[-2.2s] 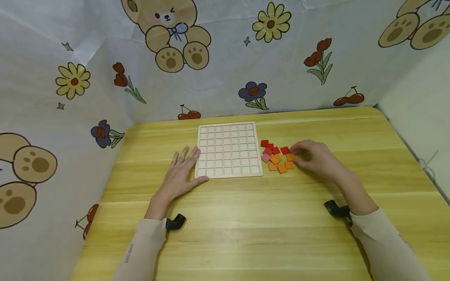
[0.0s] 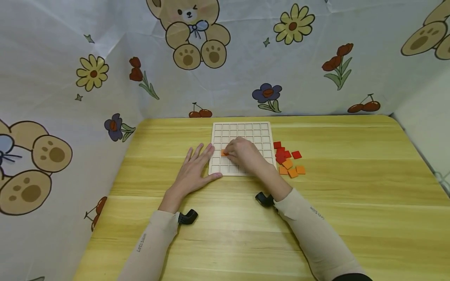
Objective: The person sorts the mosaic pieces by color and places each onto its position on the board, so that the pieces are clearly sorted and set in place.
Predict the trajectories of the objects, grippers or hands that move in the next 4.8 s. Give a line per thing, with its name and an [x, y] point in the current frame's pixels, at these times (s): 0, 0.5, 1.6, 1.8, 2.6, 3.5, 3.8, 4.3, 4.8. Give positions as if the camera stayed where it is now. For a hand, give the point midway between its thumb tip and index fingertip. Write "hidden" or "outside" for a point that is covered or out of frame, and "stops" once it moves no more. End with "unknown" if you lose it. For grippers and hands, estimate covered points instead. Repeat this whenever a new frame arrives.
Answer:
orange square tile: [288, 164] [288, 164] [288, 164] [288, 164] [289, 163] [285, 155] [269, 149] [241, 145] [232, 148]
right hand: [227, 155] [234, 157] [299, 158] [295, 162] [294, 166] [289, 158] [273, 151] [244, 146] [236, 149]

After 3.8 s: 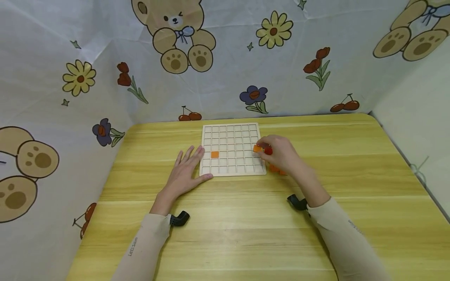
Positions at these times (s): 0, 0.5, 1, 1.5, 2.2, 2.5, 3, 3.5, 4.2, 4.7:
orange square tile: [257, 148] [230, 145] [222, 149] [222, 153] stops
right hand: [261, 151] [233, 146] [225, 150] [225, 154] [226, 155] [227, 156] [227, 158] [254, 159] [279, 169] [279, 171]

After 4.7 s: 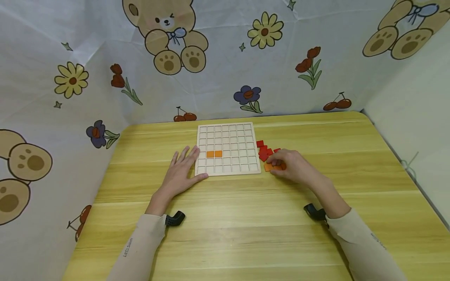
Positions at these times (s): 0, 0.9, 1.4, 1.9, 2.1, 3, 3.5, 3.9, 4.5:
orange square tile: [268, 167] [270, 167] [262, 158] [242, 147] [233, 144] [225, 153] stops
right hand: [273, 169] [272, 169] [263, 160] [244, 150] [234, 147] [227, 154] [234, 152] [258, 154] [274, 161]

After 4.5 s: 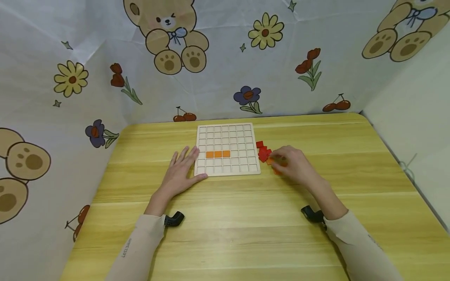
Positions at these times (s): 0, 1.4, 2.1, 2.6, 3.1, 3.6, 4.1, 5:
orange square tile: [271, 162] [272, 159] [241, 150] [234, 153] stops
right hand: [274, 162] [274, 160] [244, 152] [236, 154] [235, 156] [250, 158] [278, 166] [283, 171]

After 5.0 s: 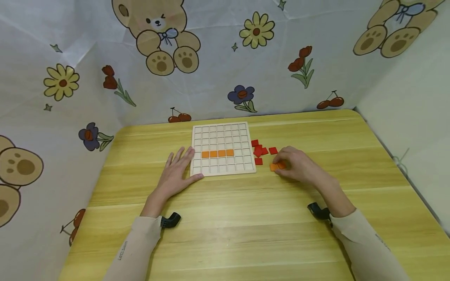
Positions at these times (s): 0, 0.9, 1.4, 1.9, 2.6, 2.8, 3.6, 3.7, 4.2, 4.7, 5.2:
orange square tile: [274, 167] [256, 154] [240, 152] stops
orange square tile: [281, 165] [281, 165] [281, 165] [281, 165] [281, 165] [281, 165] [281, 165] [281, 165] [280, 166] [280, 161] [263, 151]
right hand: [278, 169] [260, 157] [243, 152] [241, 153] [242, 157] [242, 160] [286, 156] [288, 158] [285, 167] [284, 163] [266, 153]

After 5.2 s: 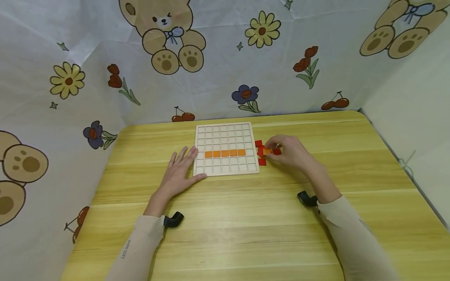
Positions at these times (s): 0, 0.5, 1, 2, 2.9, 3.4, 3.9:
orange square tile: [267, 151] [252, 150] stops
red square tile: [261, 153] [261, 153] [261, 153] [261, 153] [261, 153] [251, 152] [224, 154]
right hand: [270, 153] [255, 152] [253, 154] [263, 149] [263, 154] [254, 153] [226, 155]

